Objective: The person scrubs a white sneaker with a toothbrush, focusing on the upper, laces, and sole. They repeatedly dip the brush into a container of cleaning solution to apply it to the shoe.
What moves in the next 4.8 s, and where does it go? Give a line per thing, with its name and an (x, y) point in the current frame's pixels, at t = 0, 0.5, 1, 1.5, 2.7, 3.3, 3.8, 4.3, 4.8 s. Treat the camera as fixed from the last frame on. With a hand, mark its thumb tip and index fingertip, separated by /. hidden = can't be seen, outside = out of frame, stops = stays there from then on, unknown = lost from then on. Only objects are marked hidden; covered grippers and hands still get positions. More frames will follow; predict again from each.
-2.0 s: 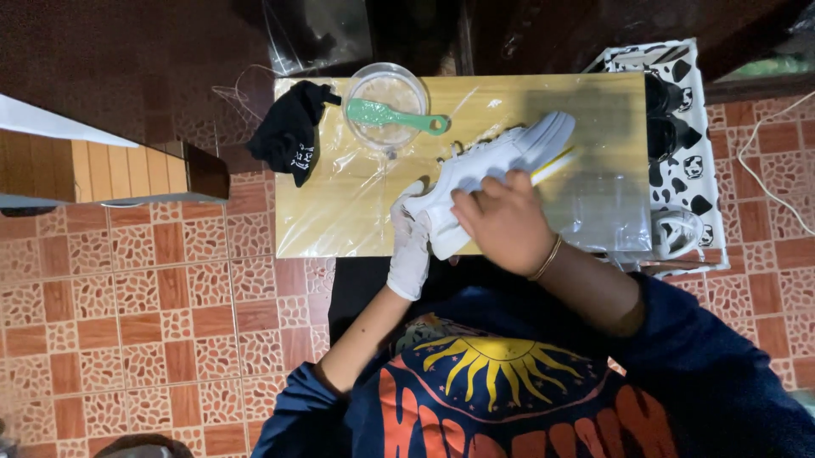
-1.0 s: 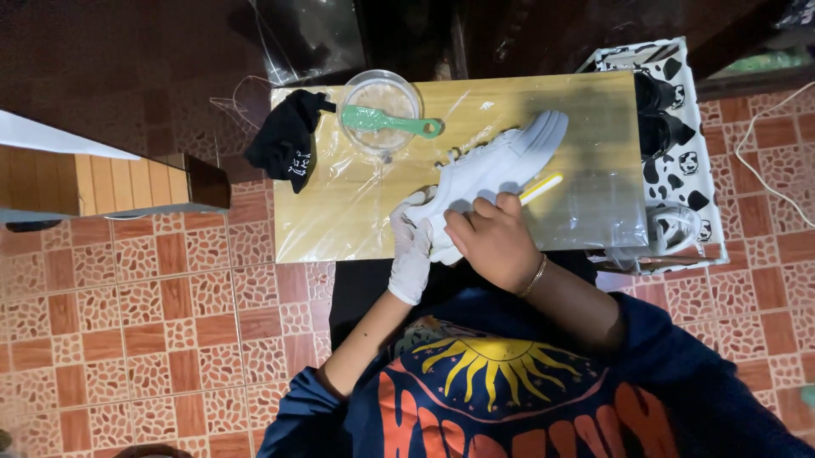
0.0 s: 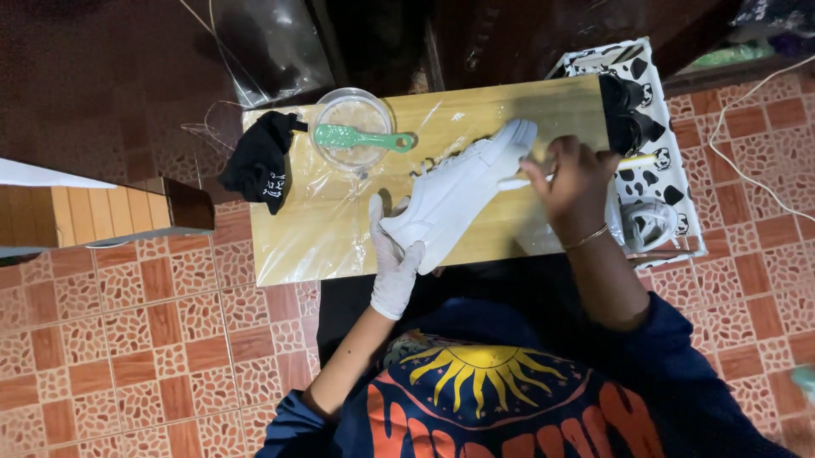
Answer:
white sneaker: (458, 193) (462, 195) (462, 196) (462, 198) (467, 194) (486, 197) (479, 196) (479, 196) (463, 196)
white and yellow toothbrush: (576, 172) (572, 178) (545, 190) (575, 167) (558, 191) (570, 168) (558, 213) (550, 217) (528, 218)
left hand: (424, 243)/(373, 199) (431, 249)/(377, 200) (433, 252)/(376, 203) (430, 250)/(377, 205) (442, 251)/(377, 204) (451, 253)/(404, 200) (408, 253)/(382, 201) (461, 258)/(484, 244) (462, 216)/(480, 203)
right hand: (515, 165)/(550, 150) (507, 189)/(535, 170) (491, 199)/(518, 187) (524, 159)/(550, 158) (512, 184)/(540, 185) (563, 143)/(563, 144) (556, 212)/(552, 197) (527, 206)/(525, 212) (497, 210)/(495, 216)

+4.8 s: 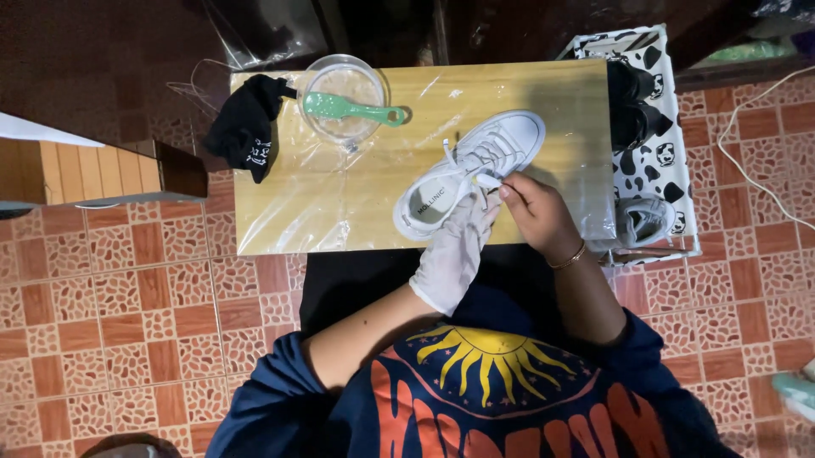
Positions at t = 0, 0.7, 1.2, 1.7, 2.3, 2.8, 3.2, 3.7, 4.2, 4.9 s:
white sneaker: (469, 172) (466, 173) (471, 175) (444, 177) (441, 175) (439, 173) (442, 168) (442, 167) (449, 169) (449, 168)
white and yellow toothbrush: (532, 200) (546, 196) (538, 197) (501, 132) (437, 88) (502, 212) (500, 213) (506, 195) (498, 215) (505, 203)
left hand: (466, 192)/(484, 180) (448, 187)/(475, 179) (447, 193)/(477, 190) (443, 188)/(454, 184) (450, 193)/(455, 184) (458, 202)/(460, 192) (451, 208)/(453, 195) (451, 211)/(451, 195) (453, 219)/(453, 201) (452, 224)/(451, 203)
right hand: (501, 189)/(498, 195) (504, 197)/(516, 201) (495, 198)/(509, 205) (475, 133)/(479, 129) (418, 90)/(416, 83) (485, 205)/(461, 189) (483, 207)/(453, 197) (482, 191)/(458, 178) (477, 207)/(453, 200) (482, 201)/(462, 187)

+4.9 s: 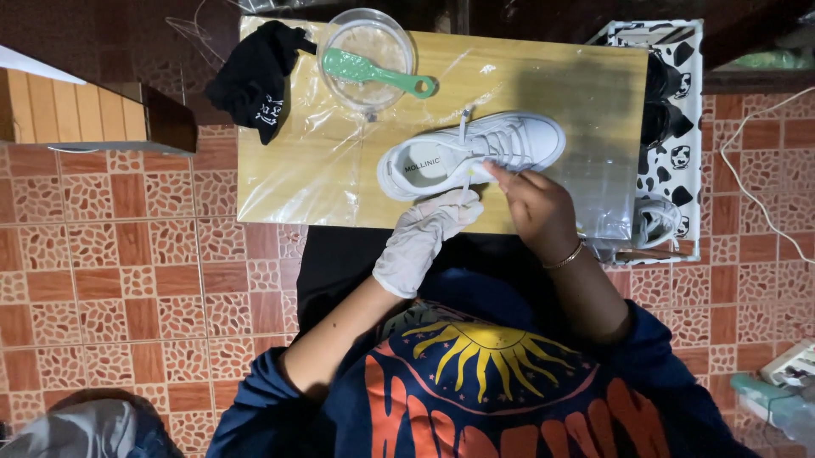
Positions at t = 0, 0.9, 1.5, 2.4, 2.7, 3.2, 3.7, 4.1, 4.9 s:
white sneaker: (471, 154) (476, 153) (479, 157) (488, 176) (480, 233) (476, 235) (478, 237) (475, 227) (466, 210)
white and yellow toothbrush: (525, 198) (509, 222) (532, 207) (554, 161) (531, 184) (534, 196) (526, 194) (530, 161) (497, 72)
left hand: (468, 215)/(467, 192) (467, 225)/(479, 221) (463, 226)/(477, 220) (481, 154)/(479, 154) (479, 201)/(481, 201) (482, 194)/(477, 197) (473, 181)/(471, 185) (463, 162)/(463, 167) (458, 143)/(470, 155)
right hand: (500, 194)/(481, 176) (485, 210)/(479, 223) (501, 202)/(497, 218) (534, 155)/(526, 143) (501, 187)/(502, 192) (495, 208)/(511, 211) (488, 201)/(501, 201) (498, 164)/(502, 163) (464, 74)/(468, 76)

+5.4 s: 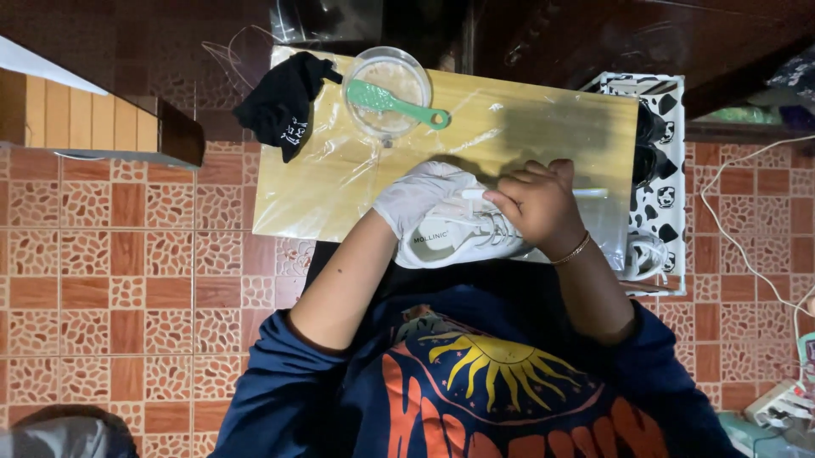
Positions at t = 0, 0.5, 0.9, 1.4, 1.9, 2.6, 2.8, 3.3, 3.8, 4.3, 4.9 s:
white sneaker: (479, 234) (480, 232) (480, 231) (478, 232) (476, 232) (476, 232) (476, 232) (476, 232) (476, 232) (486, 219) (498, 210)
white and yellow toothbrush: (535, 193) (535, 189) (531, 197) (535, 206) (578, 235) (569, 235) (569, 232) (572, 228) (572, 230) (571, 211) (587, 209)
left hand: (471, 169)/(477, 177) (469, 166)/(473, 171) (466, 169)/(469, 172) (465, 172)/(465, 173) (454, 198)/(462, 187) (374, 197)/(377, 196) (361, 186)/(384, 175) (383, 197)/(377, 159) (431, 275)/(415, 187) (456, 269)/(438, 183) (468, 272)/(451, 181)
right hand: (480, 196)/(510, 204) (480, 191)/(508, 198) (480, 202)/(504, 204) (482, 218)/(512, 220) (548, 223)/(558, 235) (550, 223)/(555, 228) (550, 222)/(556, 226) (551, 222)/(559, 227) (551, 223)/(560, 228) (549, 210)/(557, 211) (583, 210)/(574, 180)

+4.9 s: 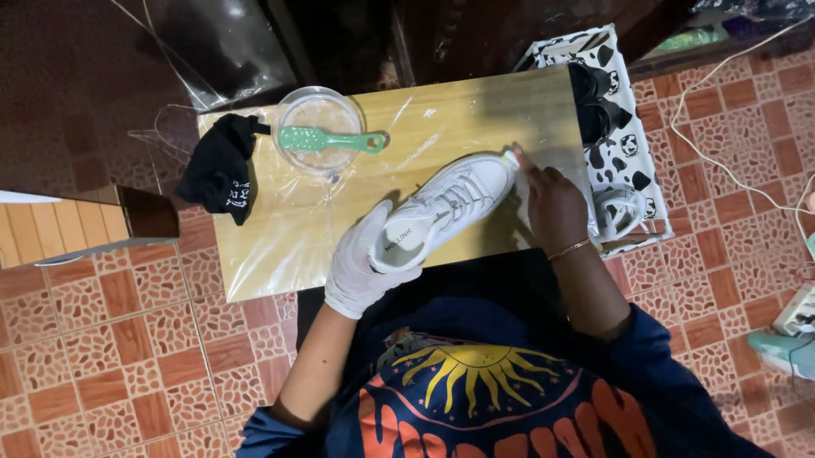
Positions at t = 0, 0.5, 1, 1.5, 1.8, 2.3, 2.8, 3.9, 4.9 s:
white sneaker: (444, 211) (443, 206) (447, 218) (450, 220) (445, 217) (443, 205) (406, 193) (442, 190) (415, 205)
white and yellow toothbrush: (534, 187) (500, 190) (527, 180) (541, 179) (522, 188) (529, 177) (524, 169) (482, 242) (499, 201)
left hand: (426, 282)/(384, 199) (432, 279)/(370, 191) (411, 261)/(384, 210) (391, 241)/(396, 217) (388, 242)/(391, 216) (410, 237)/(412, 201) (396, 236)/(368, 207) (387, 261)/(408, 260) (392, 249)/(401, 243)
right hand: (530, 188)/(513, 162) (498, 181)/(476, 155) (521, 180)/(507, 147) (526, 177)/(515, 142) (501, 198)/(498, 155) (523, 173)/(515, 148) (516, 168)/(504, 145) (459, 236)/(426, 229) (481, 195)/(454, 173)

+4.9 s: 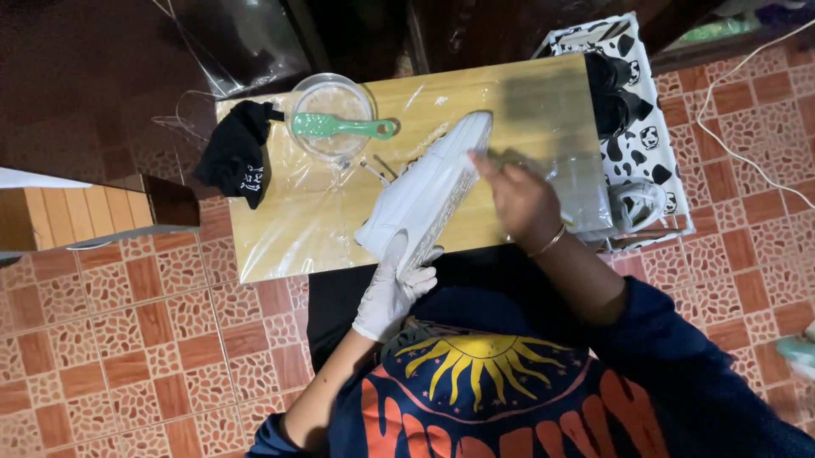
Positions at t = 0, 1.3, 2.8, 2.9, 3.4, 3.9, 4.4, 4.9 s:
white and yellow toothbrush: (512, 190) (500, 210) (490, 231) (499, 221) (510, 146) (492, 158) (510, 144) (507, 144)
right hand: (493, 183)/(466, 161) (479, 208)/(451, 189) (465, 224)/(439, 211) (474, 211)/(457, 199) (466, 165)/(477, 172) (457, 178)/(464, 183) (467, 162)/(478, 171) (465, 166)/(474, 172)

